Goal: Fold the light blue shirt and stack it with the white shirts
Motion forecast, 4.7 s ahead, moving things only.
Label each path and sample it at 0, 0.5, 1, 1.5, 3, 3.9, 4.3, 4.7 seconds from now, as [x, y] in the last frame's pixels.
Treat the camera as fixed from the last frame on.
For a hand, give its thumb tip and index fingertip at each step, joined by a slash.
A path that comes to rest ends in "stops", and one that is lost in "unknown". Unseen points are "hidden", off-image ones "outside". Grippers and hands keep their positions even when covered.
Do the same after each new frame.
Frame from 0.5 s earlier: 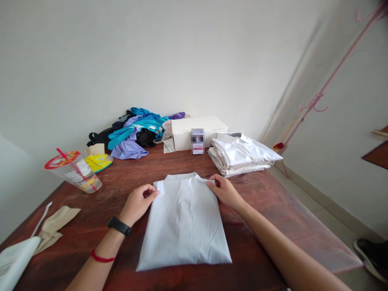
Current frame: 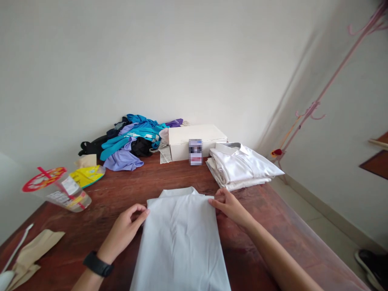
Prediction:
light blue shirt: [181, 240] [180, 239] [180, 245] [179, 244] [178, 249] [178, 247] stops
left hand: [151, 210]/[149, 214] [153, 211]/[144, 219] [156, 212]/[153, 219] [149, 211]/[154, 199] [174, 232]/[180, 210] [179, 227]/[180, 202] [177, 225]/[174, 203] [173, 227]/[169, 204]
right hand: [208, 199]/[215, 199] [205, 206]/[206, 211] [204, 204]/[214, 208] [203, 205]/[211, 203] [180, 235]/[178, 209] [183, 225]/[183, 200] [182, 225]/[184, 200] [184, 225]/[187, 200]

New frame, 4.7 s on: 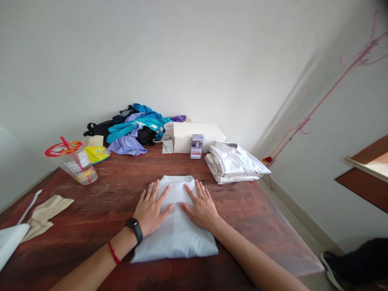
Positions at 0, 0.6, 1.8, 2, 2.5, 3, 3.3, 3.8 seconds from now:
left hand: [172, 205]/[169, 186] [179, 228]/[187, 205] [173, 238]/[184, 216] stops
right hand: [182, 205]/[186, 185] [182, 224]/[179, 201] [181, 232]/[177, 212] stops

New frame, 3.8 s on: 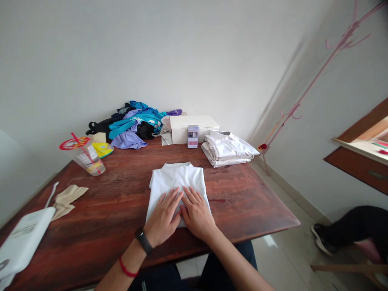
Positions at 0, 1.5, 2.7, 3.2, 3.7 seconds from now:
light blue shirt: [178, 194] [178, 197] [179, 197] [184, 200] [184, 202]
left hand: [175, 211]/[185, 193] [159, 173]/[152, 167] [165, 170]/[164, 171] [168, 174]/[168, 177] [168, 175]/[169, 178]
right hand: [184, 207]/[179, 192] [206, 172]/[205, 173] [198, 174]/[195, 171] [205, 175]/[201, 171] [203, 176]/[199, 172]

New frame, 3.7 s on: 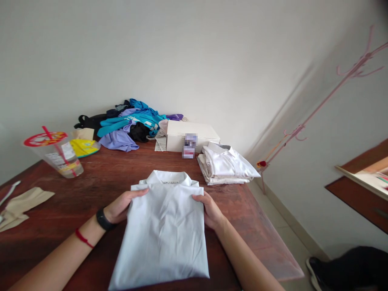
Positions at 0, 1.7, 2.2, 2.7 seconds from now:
light blue shirt: [165, 230] [240, 218] [229, 161] [228, 158]
left hand: [152, 192]/[153, 194] [218, 171]/[226, 180] [214, 152]/[209, 147] [216, 152]/[206, 141]
right hand: [193, 198]/[189, 191] [259, 184]/[253, 181] [237, 152]/[238, 150] [241, 149]/[243, 146]

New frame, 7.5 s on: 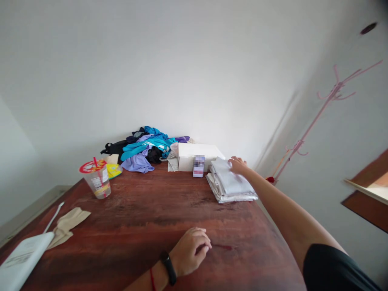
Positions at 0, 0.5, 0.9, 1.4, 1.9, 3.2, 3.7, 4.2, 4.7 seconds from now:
light blue shirt: [229, 178] [230, 178] [233, 178] [239, 215] [241, 220] [240, 220] [239, 222] [238, 239] [237, 241]
left hand: [207, 248]/[212, 251] [207, 246]/[211, 249] [207, 246]/[211, 248] [208, 243]/[212, 245] [209, 245]/[213, 243] [209, 244]/[213, 247] [212, 248]/[213, 253] [210, 244]/[210, 251] [208, 241]/[209, 248]
right hand: [232, 169]/[228, 162] [232, 169]/[227, 160] [232, 166]/[230, 165] [246, 267]/[238, 259] [244, 280]/[240, 272] [245, 281]/[241, 272] [245, 285]/[239, 275] outside unknown

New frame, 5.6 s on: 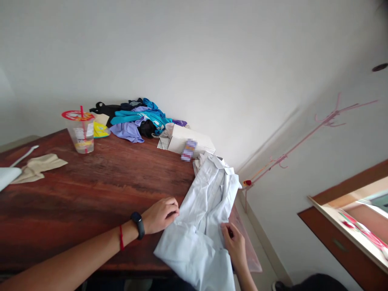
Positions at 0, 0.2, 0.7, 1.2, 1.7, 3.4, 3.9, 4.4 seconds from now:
light blue shirt: [203, 218] [203, 219] [204, 220] [203, 218] [203, 222] [158, 222] [154, 219] [155, 215]
left hand: [177, 212]/[179, 218] [178, 213]/[180, 218] [178, 214]/[179, 219] [177, 228]/[178, 228] [188, 277]/[187, 280] [130, 183]/[136, 175] [150, 203]/[160, 192] [141, 185]/[148, 181]
right hand: [222, 223]/[221, 230] [221, 223]/[221, 231] [220, 223]/[221, 231] [220, 223]/[220, 231] [220, 223]/[219, 228] [208, 203]/[204, 202] [175, 193]/[174, 189] [176, 195]/[175, 192]

